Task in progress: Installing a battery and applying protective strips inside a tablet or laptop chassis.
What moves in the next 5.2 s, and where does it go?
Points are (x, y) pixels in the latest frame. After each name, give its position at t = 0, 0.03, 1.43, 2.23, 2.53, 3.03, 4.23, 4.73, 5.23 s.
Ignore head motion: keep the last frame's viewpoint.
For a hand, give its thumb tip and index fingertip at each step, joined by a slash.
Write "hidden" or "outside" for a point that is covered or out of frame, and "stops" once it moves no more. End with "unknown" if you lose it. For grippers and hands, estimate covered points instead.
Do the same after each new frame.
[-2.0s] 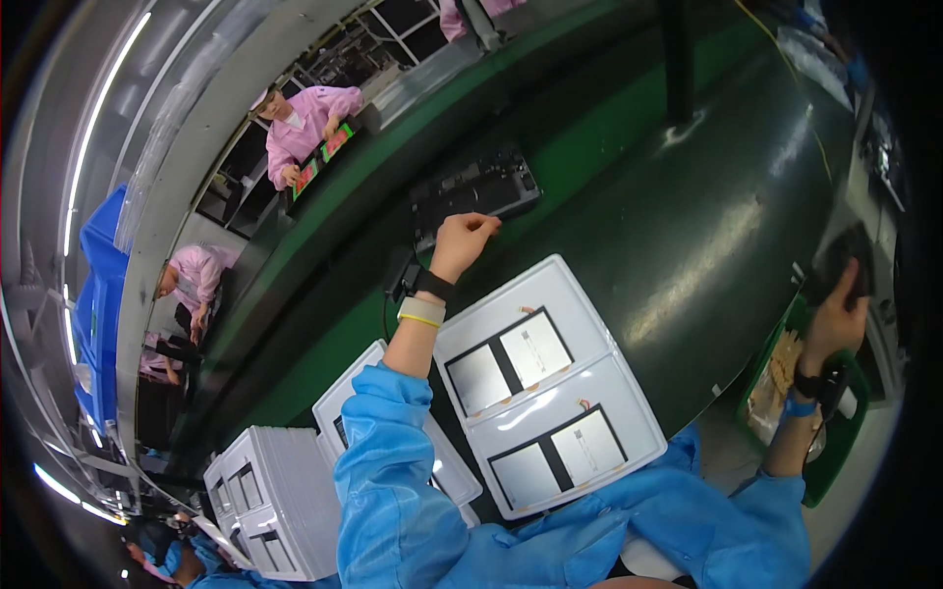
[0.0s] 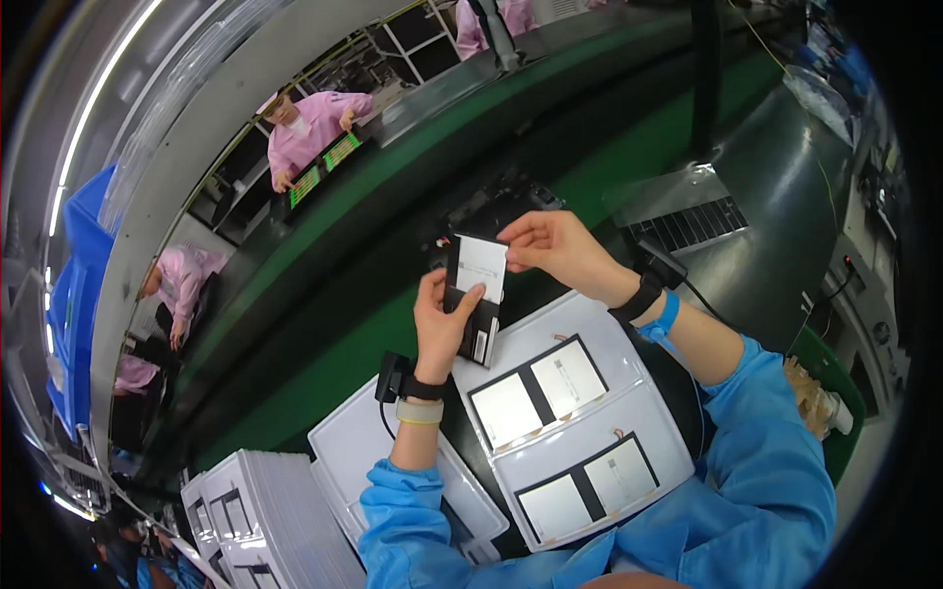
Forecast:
silver and black battery pack: (476, 299) (477, 301) (458, 287) (436, 293) (440, 291) (445, 289) (435, 295) (450, 259) (470, 196)
black tablet chassis: (498, 215) (498, 215) (498, 215) (498, 215) (498, 215) (498, 215) (433, 269) (384, 287) (419, 275)
left hand: (482, 288)/(457, 270) (482, 288)/(458, 271) (463, 282)/(434, 263) (409, 284)/(431, 268) (407, 284)/(442, 264) (397, 281)/(456, 260) (392, 287)/(448, 265) (469, 285)/(414, 233) (413, 277)/(397, 271)
right hand: (509, 254)/(501, 242) (511, 253)/(503, 242) (479, 315)/(473, 298) (486, 338)/(480, 326) (500, 319)/(496, 308) (860, 329)/(862, 324) (465, 254)/(455, 225) (420, 210)/(420, 209) (490, 155)/(490, 150)

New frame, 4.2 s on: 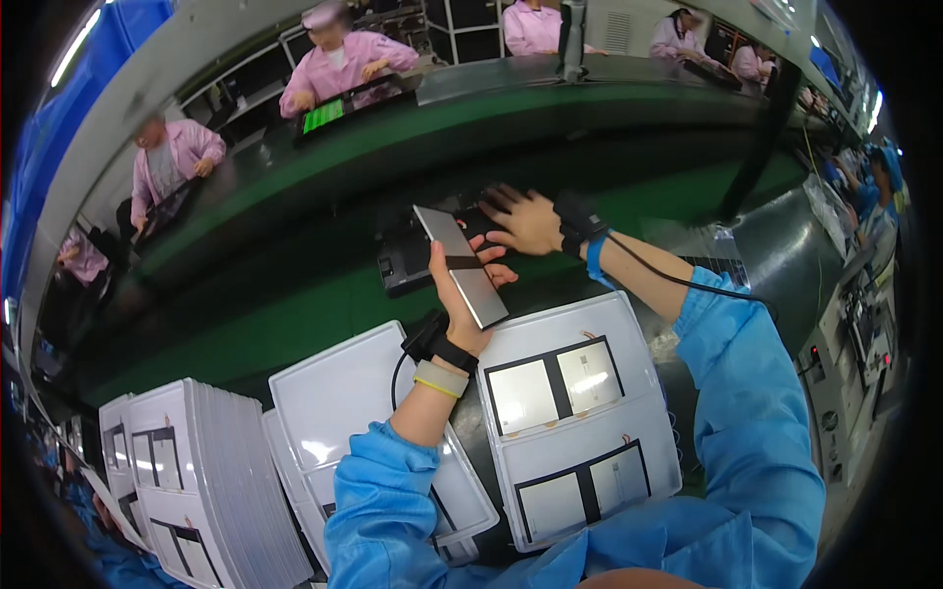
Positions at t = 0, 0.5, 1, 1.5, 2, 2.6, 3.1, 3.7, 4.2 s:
silver and black battery pack: (461, 265) (640, 205) (658, 155) (592, 192) (513, 206) (564, 210) (565, 210) (551, 213) (547, 228)
black tablet chassis: (449, 240) (426, 238) (440, 240) (425, 246) (410, 247) (506, 224) (511, 225) (505, 227) (497, 227)
left hand: (430, 241)/(487, 238) (515, 263)/(476, 193) (437, 240)/(417, 230) (426, 260)/(417, 249) (365, 275)/(341, 260) (448, 260)/(423, 222) (453, 277)/(445, 205) (445, 281)/(441, 210) (435, 282)/(438, 220)
right hand: (493, 235)/(488, 204) (496, 171)/(489, 171) (564, 149)/(563, 145) (531, 179)/(530, 173) (487, 188)/(489, 184) (536, 192)/(537, 186) (526, 201)/(525, 194) (517, 205)/(517, 197) (516, 261)/(507, 198)

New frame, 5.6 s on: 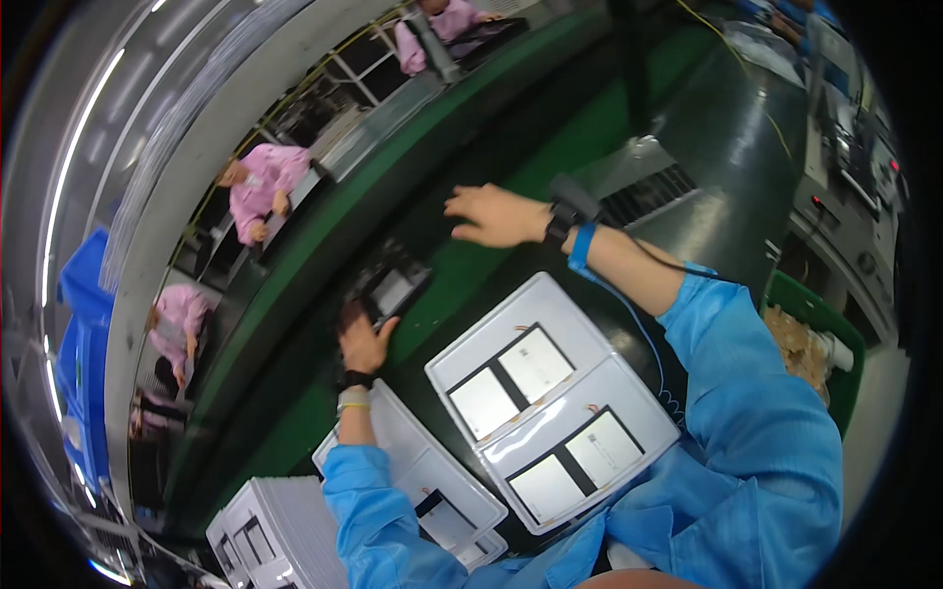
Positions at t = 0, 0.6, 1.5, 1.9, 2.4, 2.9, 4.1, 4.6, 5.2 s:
black tablet chassis: (382, 290) (328, 345) stops
clear sheet of black strips: (639, 184) (601, 206) (477, 257) (498, 277) (489, 298) (596, 263) stops
black protective strip: hidden hidden hidden (429, 267) (350, 243) (529, 370) (501, 356) (509, 358) (515, 357)
left hand: (398, 319)/(355, 298) (436, 281)/(419, 260) (442, 252)/(389, 223) (438, 296)/(420, 271) (333, 281)/(342, 265) (514, 380)/(505, 363) (484, 361)/(477, 367) (503, 370)/(495, 372) (506, 385)/(504, 367)
right hand: (462, 238)/(456, 214) (597, 206)/(576, 159) (488, 248)/(468, 240) (491, 299)/(437, 278) (508, 202)/(468, 171) (594, 216)/(592, 184) (505, 354)/(488, 355) (512, 355)/(510, 353) (518, 352)/(527, 348)

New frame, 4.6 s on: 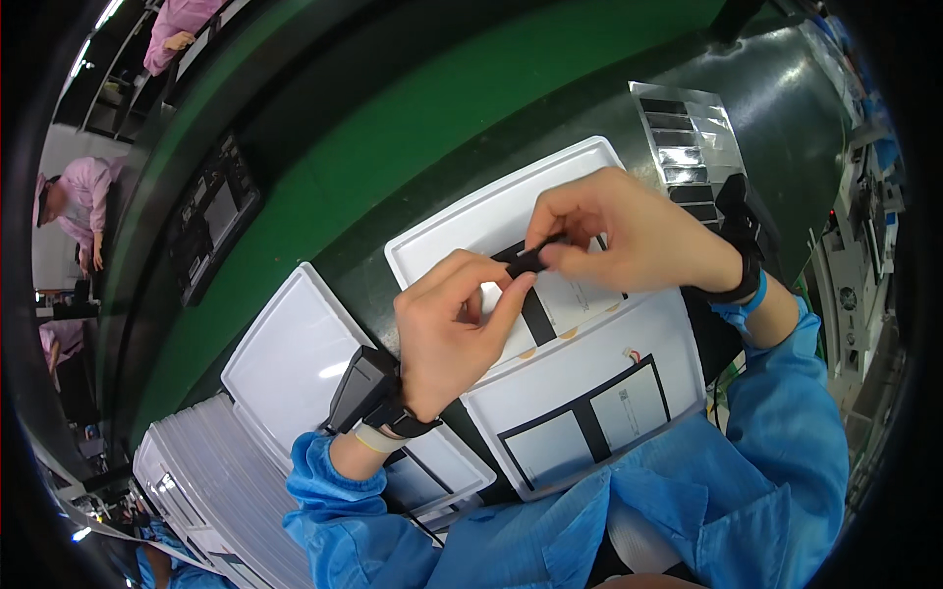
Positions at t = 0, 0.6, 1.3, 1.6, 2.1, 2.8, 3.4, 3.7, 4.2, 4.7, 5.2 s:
clear sheet of black strips: (687, 152) (687, 152) (687, 152) (687, 152) (687, 152) (687, 152) (687, 152) (687, 152) (687, 152) (700, 190) (700, 181)
black protective strip: (530, 261) (526, 253) (528, 252) (526, 252) (529, 248) (549, 242) (549, 242) (557, 237) (548, 241) stops
left hand: (518, 280)/(504, 280) (507, 296)/(514, 271) (505, 298)/(514, 273) (505, 298)/(514, 271) (505, 300)/(522, 262) (509, 306)/(519, 257) (498, 308)/(520, 254) (498, 305)/(522, 254) (497, 303)/(519, 264) (514, 327)/(520, 289) (574, 325)/(543, 259)
right hand: (547, 264)/(541, 257) (544, 253)/(555, 249) (547, 250)/(557, 248) (545, 249)/(555, 249) (553, 244)/(568, 242) (585, 237)/(605, 233) (591, 239)/(607, 229) (595, 273)/(571, 227) (699, 172)/(718, 123) (714, 179)/(739, 165) (720, 169)/(714, 133)

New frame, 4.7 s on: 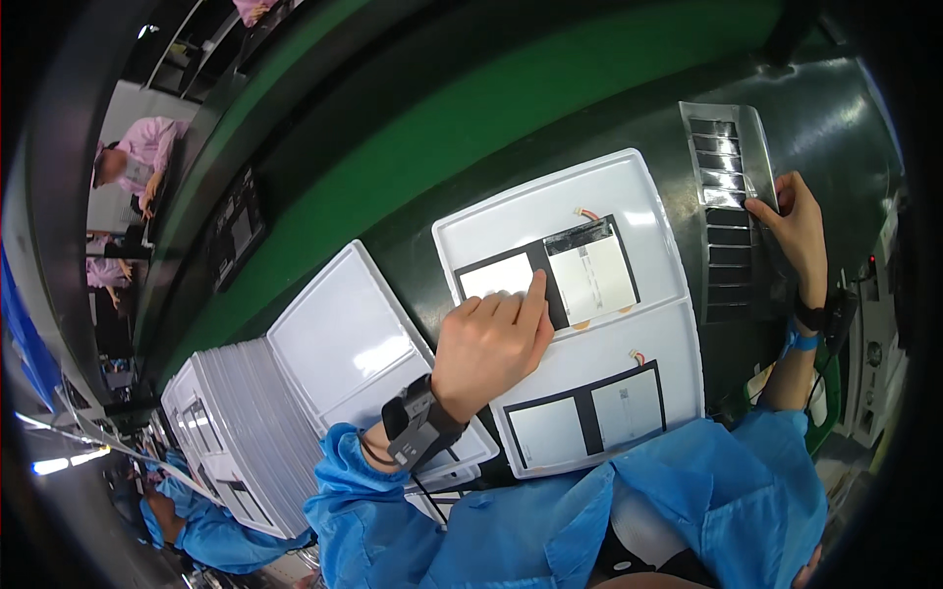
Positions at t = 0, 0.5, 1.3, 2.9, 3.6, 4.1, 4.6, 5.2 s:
clear sheet of black strips: (732, 211) (728, 200) (674, 217) (679, 280) (715, 227) (738, 185) stops
black protective strip: hidden hidden hidden hidden hidden hidden (669, 278) (630, 273)
left hand: (535, 311)/(544, 278) (590, 319)/(568, 253) (652, 294)/(663, 287) (653, 269)/(651, 264) (652, 342)/(638, 307) (682, 453)/(679, 331) (610, 296)/(544, 257) (598, 299)/(534, 261)
right hand: (750, 203)/(778, 192) (754, 192)/(754, 156) (735, 168)/(702, 133) (735, 246)/(714, 227) unknown

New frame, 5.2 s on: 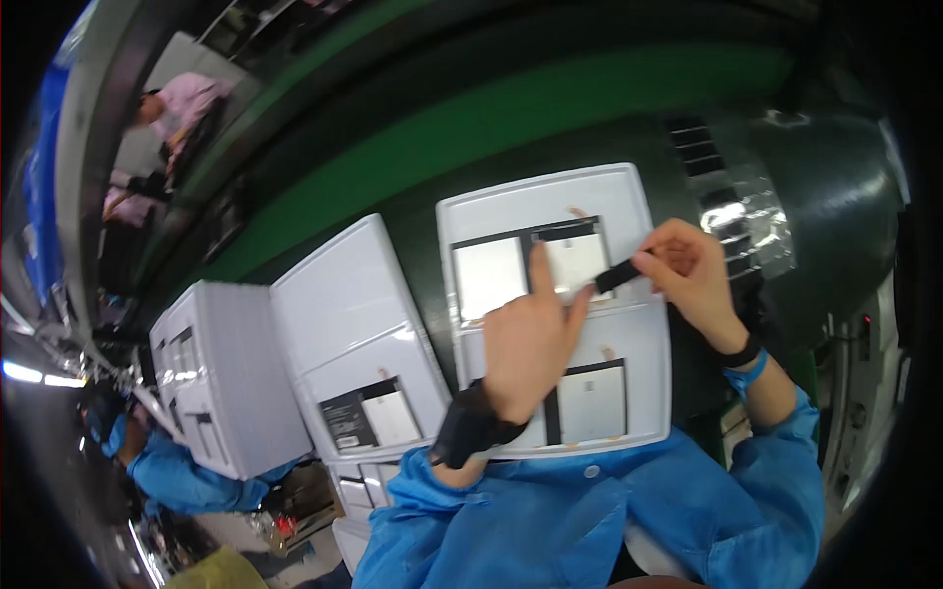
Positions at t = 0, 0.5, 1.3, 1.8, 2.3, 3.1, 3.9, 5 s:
black protective strip: (617, 275) (631, 261) (599, 225) (592, 356) (591, 354) stops
left hand: (585, 294)/(533, 249) (597, 304)/(545, 255) (608, 376)/(579, 296) (546, 378)/(553, 363) (549, 386)/(560, 368) (549, 394)/(571, 363) (548, 394)/(571, 359) (542, 388)/(568, 358)
right hand: (636, 260)/(643, 252) (649, 244)/(655, 246) (621, 215)/(628, 213) (613, 346)/(626, 344) (612, 349)/(624, 347) (612, 346)/(625, 343) (607, 348)/(625, 336) (619, 400)/(612, 341)

